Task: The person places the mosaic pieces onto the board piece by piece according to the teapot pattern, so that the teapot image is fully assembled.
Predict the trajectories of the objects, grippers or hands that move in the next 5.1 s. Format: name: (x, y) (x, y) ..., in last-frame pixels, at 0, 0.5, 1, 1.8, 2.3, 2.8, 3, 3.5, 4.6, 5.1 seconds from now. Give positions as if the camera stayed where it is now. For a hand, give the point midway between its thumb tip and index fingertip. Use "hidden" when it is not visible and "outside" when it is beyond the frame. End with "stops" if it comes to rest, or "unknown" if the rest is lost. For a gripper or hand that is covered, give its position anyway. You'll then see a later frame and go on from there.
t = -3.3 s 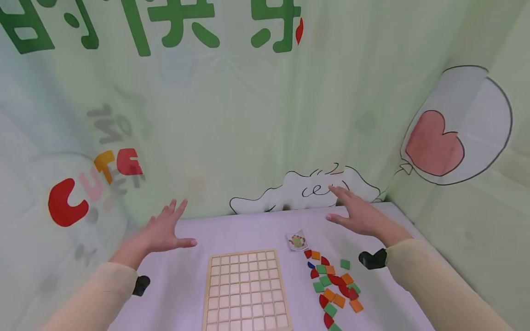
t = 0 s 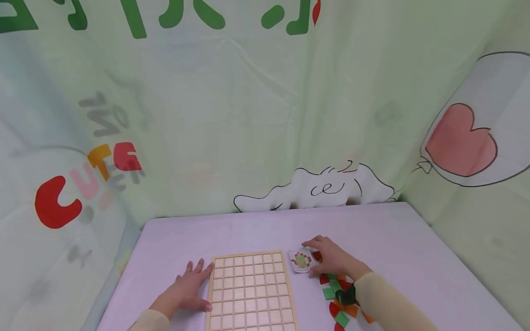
right hand: (316, 259) (315, 264) (314, 265) (317, 261) (327, 268) (329, 270) (328, 269) (327, 270) (330, 273) (326, 264)

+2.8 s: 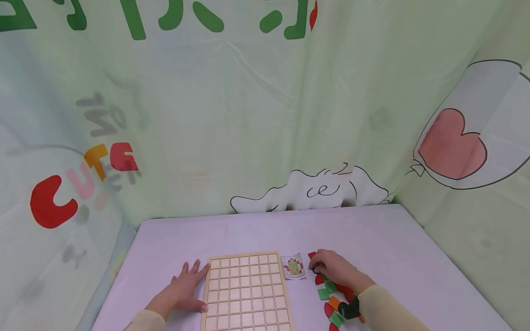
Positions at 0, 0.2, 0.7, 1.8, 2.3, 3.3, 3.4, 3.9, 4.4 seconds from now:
blue semicircle tile: (315, 270) (315, 270) (312, 272) (313, 272) (310, 263) (262, 259) (258, 258) (247, 258) (243, 260)
right hand: (324, 270) (324, 270) (323, 270) (325, 273) (322, 265) (274, 260) (271, 260) (261, 259) (258, 259)

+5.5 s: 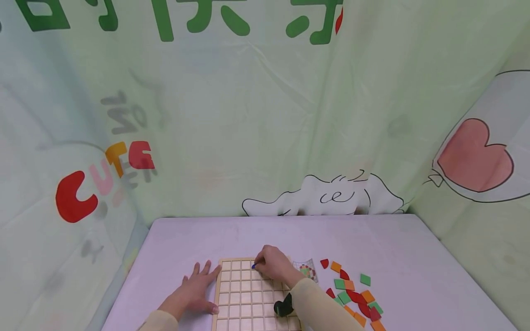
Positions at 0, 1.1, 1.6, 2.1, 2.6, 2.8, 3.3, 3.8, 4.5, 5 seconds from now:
right hand: (268, 266) (272, 262) (305, 255) (347, 260) (343, 262) (341, 266) (339, 294) (339, 298) (337, 291) (338, 291)

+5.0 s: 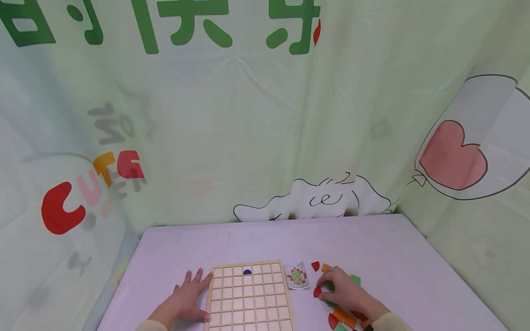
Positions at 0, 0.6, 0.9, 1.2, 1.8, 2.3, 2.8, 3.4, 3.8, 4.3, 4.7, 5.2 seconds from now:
red quarter-circle tile: (317, 291) (316, 282) (307, 277) (293, 275) (268, 276) (253, 276) (241, 278) stops
right hand: (329, 291) (327, 284) (319, 279) (305, 277) (279, 276) (265, 275) (254, 278) (252, 280) (252, 281) (254, 276) (256, 274) (276, 264)

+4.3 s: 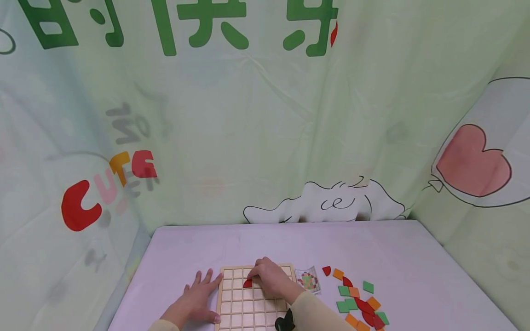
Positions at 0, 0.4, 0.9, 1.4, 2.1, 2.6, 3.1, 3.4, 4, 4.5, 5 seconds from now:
orange square tile: (354, 291) (354, 291) (354, 291) (354, 291) (354, 291) (354, 291) (355, 292) (355, 292) (355, 293) (353, 290) (338, 278)
right hand: (264, 279) (266, 276) (286, 267) (321, 263) (357, 281) (366, 291) (366, 294) (366, 294) (367, 294) (365, 292) (349, 281)

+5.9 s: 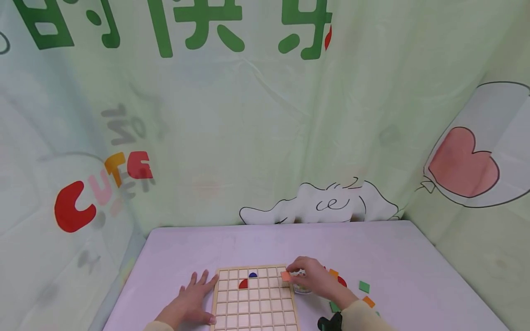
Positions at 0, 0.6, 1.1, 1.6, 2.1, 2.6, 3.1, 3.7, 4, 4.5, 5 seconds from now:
orange square tile: (287, 277) (269, 279) (259, 281) (257, 281) stops
right hand: (299, 277) (281, 279) (272, 281) (270, 282) (269, 283) (268, 283) (268, 283) (267, 282) (272, 280) (294, 271) (331, 270)

